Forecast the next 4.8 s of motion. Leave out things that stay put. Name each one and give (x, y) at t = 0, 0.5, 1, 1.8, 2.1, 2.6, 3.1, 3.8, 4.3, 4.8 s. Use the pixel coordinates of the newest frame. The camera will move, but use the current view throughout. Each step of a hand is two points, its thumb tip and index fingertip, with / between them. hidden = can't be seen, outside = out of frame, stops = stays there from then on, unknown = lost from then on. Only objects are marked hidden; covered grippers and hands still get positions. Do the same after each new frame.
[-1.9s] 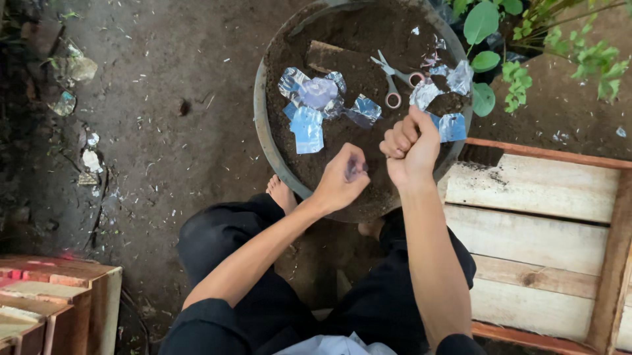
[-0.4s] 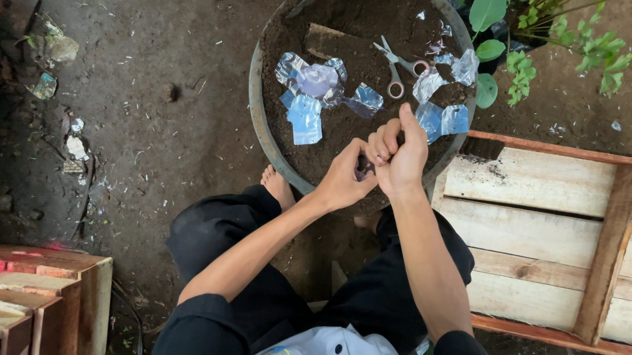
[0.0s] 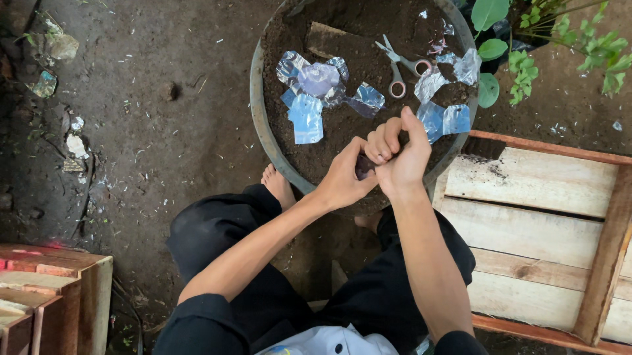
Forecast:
small translucent plastic seedling bag: (363, 167) (368, 166) (369, 169) (367, 155) (367, 163) (371, 168) (372, 167) (369, 162) (365, 160) (360, 153)
left hand: (372, 172)/(371, 160) (364, 160)/(371, 152) (367, 156)/(378, 153) (366, 167)/(371, 146) (369, 172)/(372, 136) (377, 188)/(383, 157) (385, 175)/(389, 157) (381, 166)/(383, 145) (379, 167)/(380, 143) (376, 154)/(374, 137)
right hand: (409, 110)/(397, 149) (432, 108)/(425, 147) (421, 115)/(416, 152) (432, 111)/(424, 147) (438, 110)/(432, 148) (435, 109)/(432, 147) (437, 110)/(428, 152) (440, 114)/(417, 149) (442, 119)/(407, 151) (373, 150)/(385, 162)

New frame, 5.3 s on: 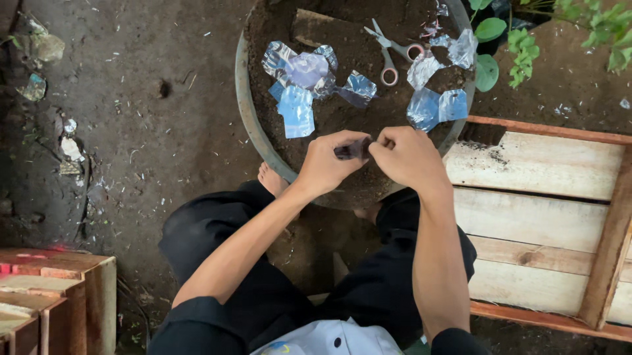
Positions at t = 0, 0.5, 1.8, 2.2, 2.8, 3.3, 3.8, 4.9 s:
small translucent plastic seedling bag: (354, 150) (342, 132) (317, 139) (349, 153) (351, 155) (354, 146) (405, 134) (502, 135)
left hand: (365, 158)/(370, 133) (317, 120)/(353, 128) (299, 116)/(327, 135) (336, 128)/(355, 149) (339, 127)/(356, 153) (317, 128)/(352, 146) (327, 125)/(359, 133) (348, 128)/(363, 117)
right hand: (378, 149)/(382, 162) (356, 138)/(358, 151) (372, 98)/(362, 130) (415, 82)/(411, 126) (397, 114)/(376, 154) (330, 146)/(350, 137) (394, 141)/(401, 128) (540, 133)/(512, 132)

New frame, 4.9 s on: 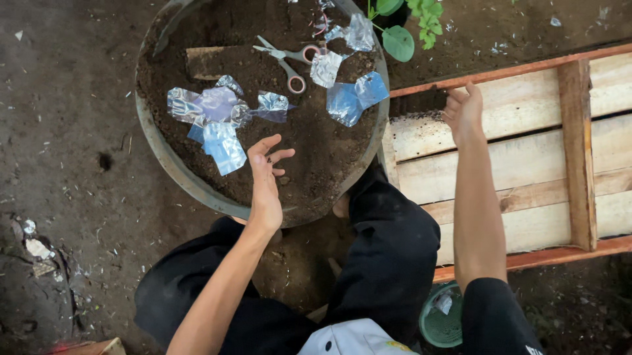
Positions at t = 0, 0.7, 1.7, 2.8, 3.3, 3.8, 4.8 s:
small translucent plastic seedling bag: (224, 149) (224, 149) (224, 149) (224, 149) (224, 149) (229, 150) (287, 132)
left hand: (257, 158)/(278, 137) (265, 157)/(280, 139) (268, 157)/(282, 141) (318, 163)/(312, 159) (251, 151)/(249, 148) (179, 144)/(150, 130) (272, 132)/(273, 136)
right hand: (472, 85)/(448, 92) (480, 101)/(465, 103) (460, 108)/(453, 113) (427, 114)/(411, 123) (304, 141)/(288, 126) (239, 179)/(233, 171) (290, 117)/(291, 115)

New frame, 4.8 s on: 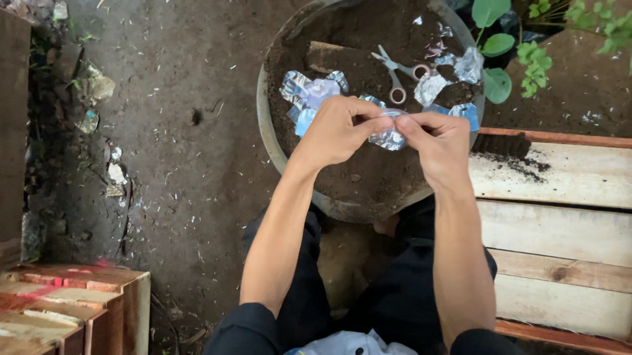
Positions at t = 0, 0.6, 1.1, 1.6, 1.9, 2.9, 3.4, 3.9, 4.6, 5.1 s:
small translucent plastic seedling bag: (388, 131) (379, 114) (388, 119) (391, 119) (389, 126) (378, 114) (376, 114) (383, 124) (350, 112) (332, 112)
left hand: (386, 125)/(385, 129) (379, 109)/(377, 104) (391, 105)/(397, 110) (394, 107)/(398, 109) (397, 112)/(402, 109) (398, 100)/(398, 98) (390, 124)/(397, 89) (377, 124)/(379, 115) (374, 118)/(367, 108) (356, 114)/(347, 109)
right hand: (398, 118)/(399, 117) (411, 88)/(413, 79) (397, 110)/(406, 115) (404, 117)/(417, 87) (397, 121)/(412, 81) (389, 119)/(390, 109) (394, 138)/(382, 101) (394, 146)/(378, 111) (347, 171)/(352, 154) (344, 159)/(360, 182)

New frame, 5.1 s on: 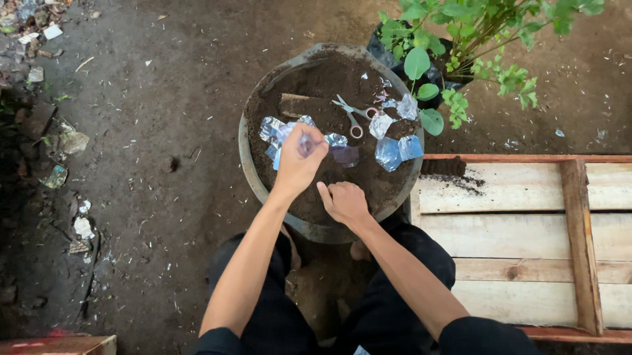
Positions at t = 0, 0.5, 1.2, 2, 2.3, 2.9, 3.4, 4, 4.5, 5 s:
small translucent plastic seedling bag: (306, 146) (329, 185) (346, 195) (347, 195) (345, 197) (348, 199) stops
left hand: (326, 145)/(319, 141) (340, 187)/(336, 178) (356, 197)/(352, 189) (357, 199)/(356, 190) (338, 184)/(355, 185) (343, 182)/(349, 171) stops
right hand: (319, 186)/(335, 205) (367, 136)/(375, 162) (381, 138)/(377, 170) (379, 142)/(379, 174) (396, 139)/(393, 171) (387, 142)/(379, 175) (378, 145)/(371, 178) (383, 144)/(375, 177) (379, 146)/(372, 180) (378, 146)/(371, 181)

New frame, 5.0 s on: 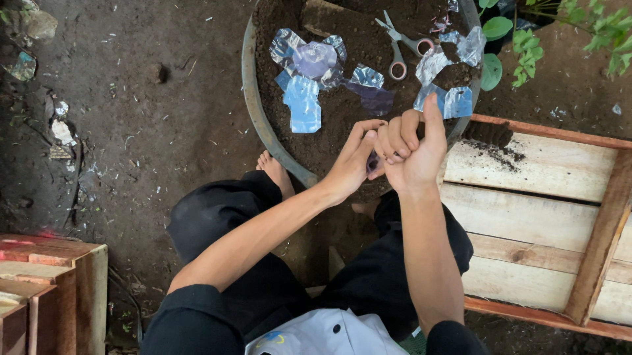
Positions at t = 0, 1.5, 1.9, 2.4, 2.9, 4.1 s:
small translucent plastic seedling bag: (372, 162) (369, 160) (368, 161) (367, 156) (358, 147) (365, 158)
left hand: (367, 134)/(383, 127) (355, 125)/(387, 125) (353, 125)/(387, 126) (349, 120)/(380, 120) (345, 115)/(371, 110) (355, 124)/(377, 148)
right hand: (437, 100)/(415, 147) (426, 102)/(412, 146) (425, 104)/(411, 148) (394, 108)/(406, 155) (354, 163)/(385, 175) (437, 101)/(425, 146)

